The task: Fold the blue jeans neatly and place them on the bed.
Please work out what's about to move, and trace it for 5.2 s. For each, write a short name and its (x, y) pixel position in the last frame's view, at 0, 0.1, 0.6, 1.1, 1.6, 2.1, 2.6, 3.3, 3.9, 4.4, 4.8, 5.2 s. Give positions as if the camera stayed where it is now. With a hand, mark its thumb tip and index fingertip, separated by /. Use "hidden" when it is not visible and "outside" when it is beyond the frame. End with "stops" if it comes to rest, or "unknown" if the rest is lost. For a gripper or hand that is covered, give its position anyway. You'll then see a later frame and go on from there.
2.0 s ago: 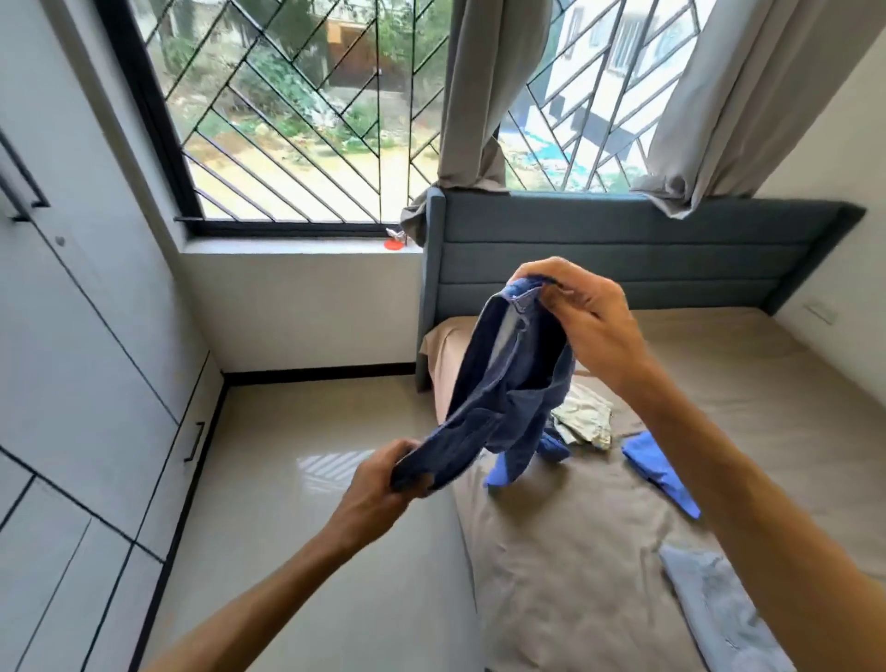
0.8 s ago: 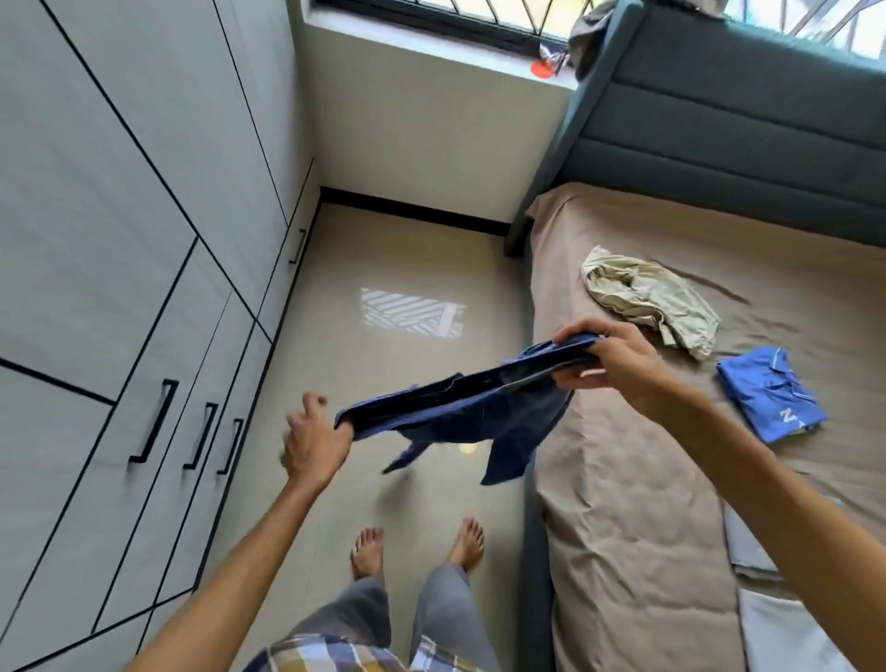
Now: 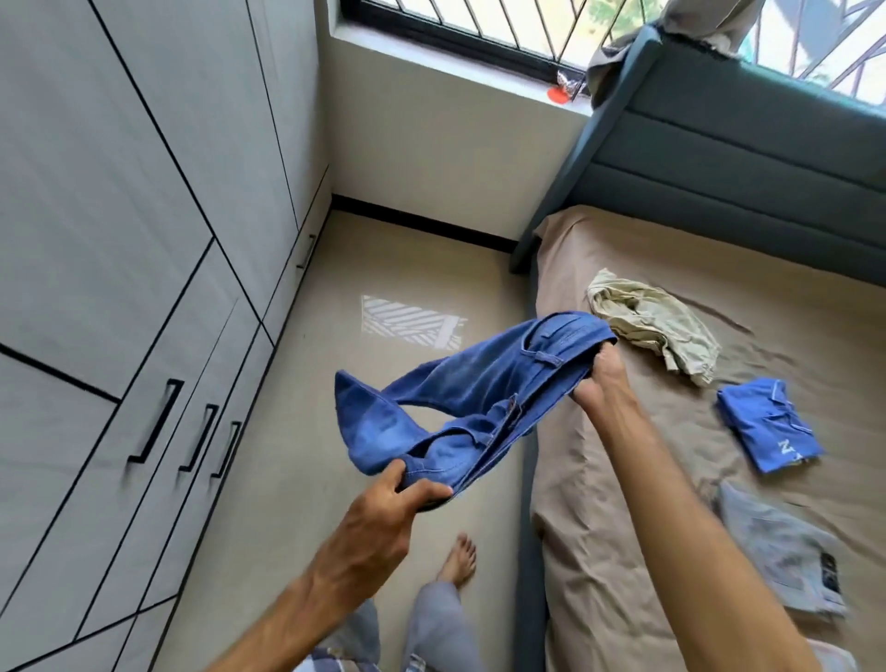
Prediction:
blue jeans: (471, 395) (474, 392) (494, 439) (397, 512) (453, 451) (465, 474) (507, 420) (533, 389) (543, 419) (560, 423) (607, 409) (666, 411)
left hand: (413, 503)/(444, 487) (424, 495)/(452, 490) (438, 498)/(475, 497) (472, 530)/(501, 518) (441, 506)/(450, 472) (471, 520)/(491, 512) (473, 448)/(473, 432) (598, 323)/(605, 314) (605, 357)/(619, 339) (610, 347)/(616, 332) (591, 340)/(592, 308) (583, 394)/(590, 370)
right hand: (594, 331)/(566, 326) (599, 320)/(566, 313) (573, 327)/(544, 342) (432, 491)/(444, 499) (500, 439)/(490, 434) (511, 472)/(511, 467) (546, 428)/(537, 422) (605, 324)/(614, 331) (657, 313)/(649, 289) (657, 384)/(626, 328) (706, 279)/(715, 302) (767, 257)/(776, 276)

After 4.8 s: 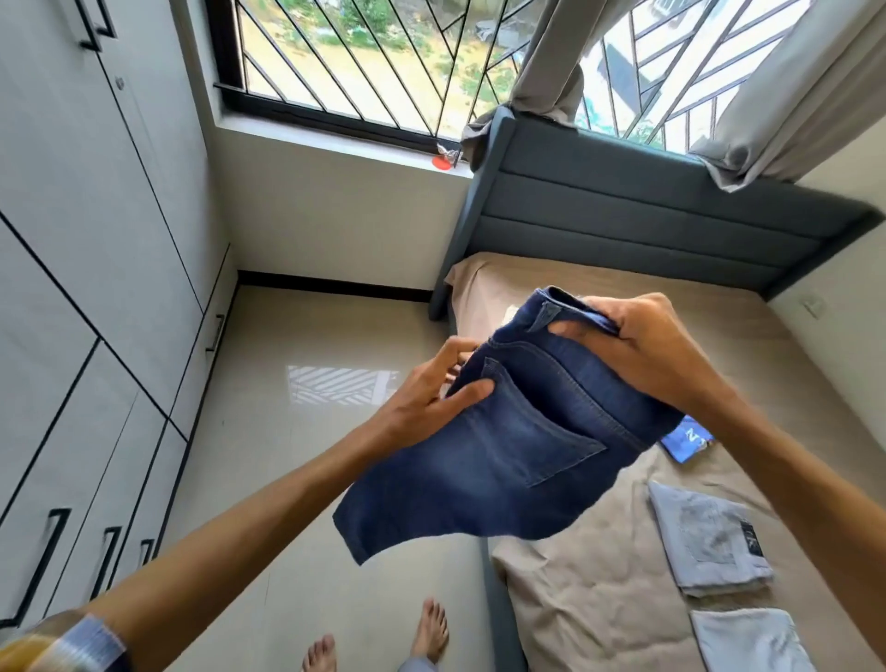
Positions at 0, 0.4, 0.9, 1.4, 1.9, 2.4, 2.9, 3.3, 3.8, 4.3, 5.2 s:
blue jeans: (512, 443) (560, 434) (671, 415) (691, 441) (590, 476) (561, 484) (581, 490) (573, 490) (595, 510) (630, 502) (688, 525)
left hand: (489, 382)/(486, 354) (496, 432)/(499, 408) (483, 478)/(474, 484) (404, 522)/(401, 513) (324, 532)/(332, 522) (418, 466)/(410, 479) (333, 505)/(331, 486) (380, 438)/(369, 453) (408, 489)/(397, 481) (448, 418)/(442, 411) (671, 405)/(658, 408)
right hand: (557, 320)/(575, 334) (591, 300)/(608, 310) (841, 217)/(852, 258) outside (790, 377)/(819, 428) (762, 419)/(769, 453) (810, 451)/(821, 485) (803, 483)/(817, 521) (783, 476)/(796, 507) (834, 547)/(844, 583) (810, 640)/(794, 665)

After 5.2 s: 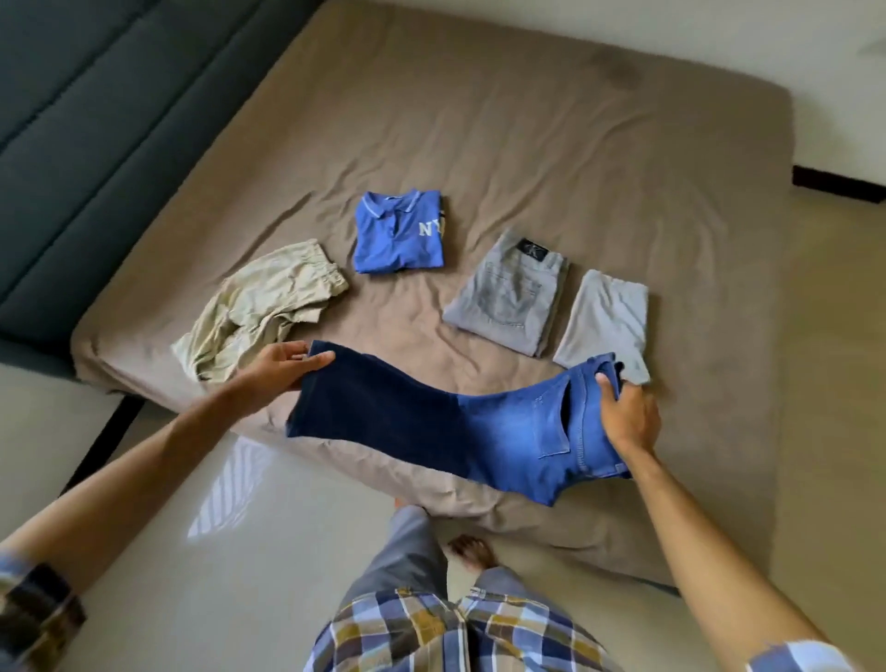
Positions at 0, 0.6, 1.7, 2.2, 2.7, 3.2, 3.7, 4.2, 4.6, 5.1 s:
blue jeans: (464, 430) (454, 326) (446, 362) (461, 368) (438, 369) (487, 381) (504, 408) (481, 391) (491, 406) (495, 404)
left hand: (331, 359)/(334, 361) (273, 236)/(267, 257) (261, 247)/(244, 277) (365, 281)/(351, 288) (316, 277)/(309, 293) (465, 338)/(462, 337) (396, 420)/(380, 383) (392, 396)/(380, 388) (372, 399)/(372, 387) (374, 392)/(372, 392)
right hand: (605, 378)/(614, 401) (644, 336)/(657, 382) (648, 400)/(663, 435) (436, 391)/(445, 379) (387, 346)/(402, 330) (467, 370)/(452, 367) (483, 403)/(490, 403) (414, 341)/(413, 341) (473, 397)/(481, 403) (473, 402)/(485, 407)

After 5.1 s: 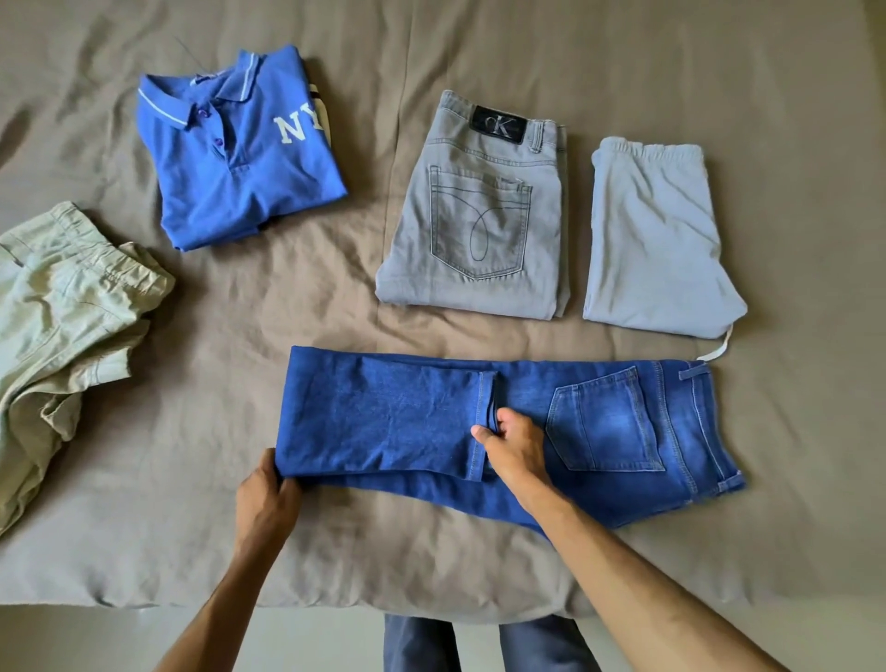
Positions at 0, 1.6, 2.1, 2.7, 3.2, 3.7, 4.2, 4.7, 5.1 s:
blue jeans: (519, 430) hidden hidden (565, 449) (566, 449) (596, 430) (569, 433) (580, 434) (582, 394)

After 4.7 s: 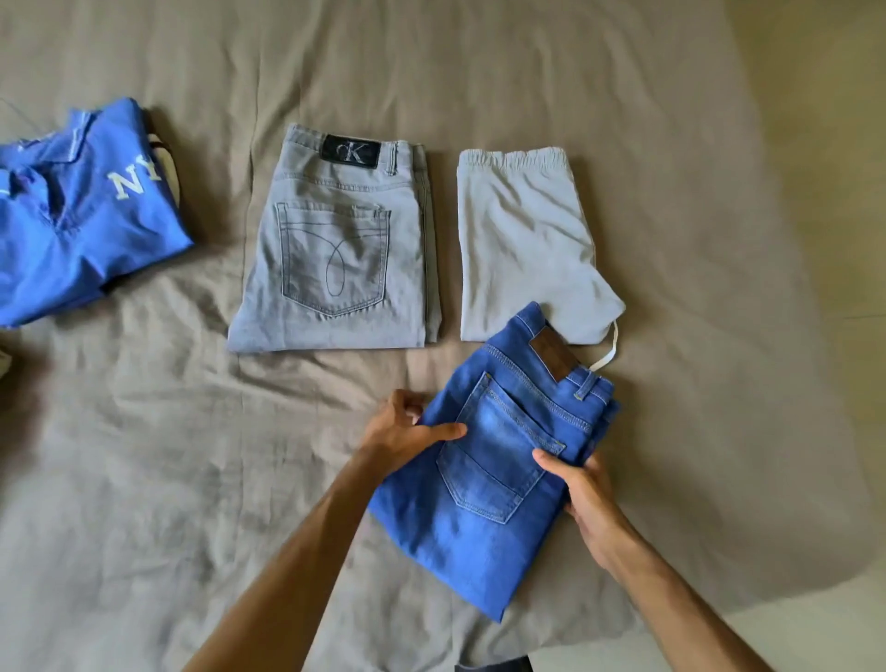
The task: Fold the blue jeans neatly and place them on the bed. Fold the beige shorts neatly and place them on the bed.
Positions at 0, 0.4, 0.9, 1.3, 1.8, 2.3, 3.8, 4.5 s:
blue jeans: (491, 457) (457, 415) (343, 255) (334, 259) stops
left hand: (465, 433)/(425, 405) (400, 485)/(392, 429) (274, 283)/(249, 299) (202, 473)/(194, 452) outside outside unknown
right hand: (530, 454)/(546, 435) (495, 416)/(505, 376) (388, 322)/(413, 314) (418, 466)/(421, 454) (70, 516)/(68, 488) outside unknown

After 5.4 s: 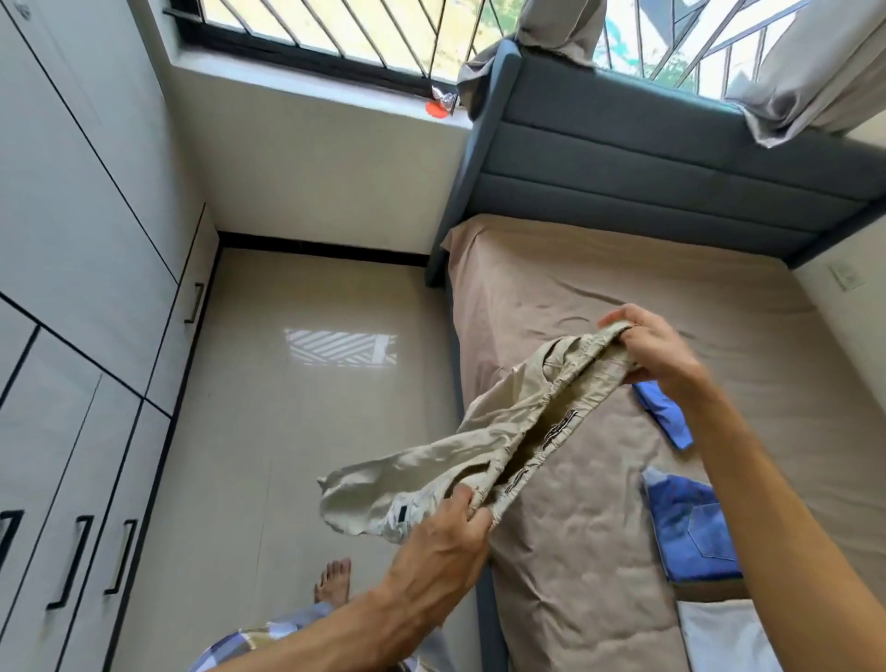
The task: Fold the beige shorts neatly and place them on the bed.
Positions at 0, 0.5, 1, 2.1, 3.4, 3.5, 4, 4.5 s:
beige shorts: (491, 436) (524, 410) (551, 402) (590, 421) (495, 486) (488, 489) (590, 444) (663, 416)
left hand: (479, 533)/(478, 531) (513, 506)/(510, 521) (510, 483)/(523, 489) (575, 466)/(571, 453) (531, 542)/(528, 542) (536, 551)/(535, 545) (522, 487)/(525, 455) (589, 435)/(607, 374)
right hand: (634, 347)/(602, 328) (621, 316)/(577, 324) (657, 345)/(634, 322) (701, 373)/(683, 360) (530, 456)/(517, 462) (502, 481)/(514, 468) (636, 411)/(629, 398) (793, 351)/(773, 313)

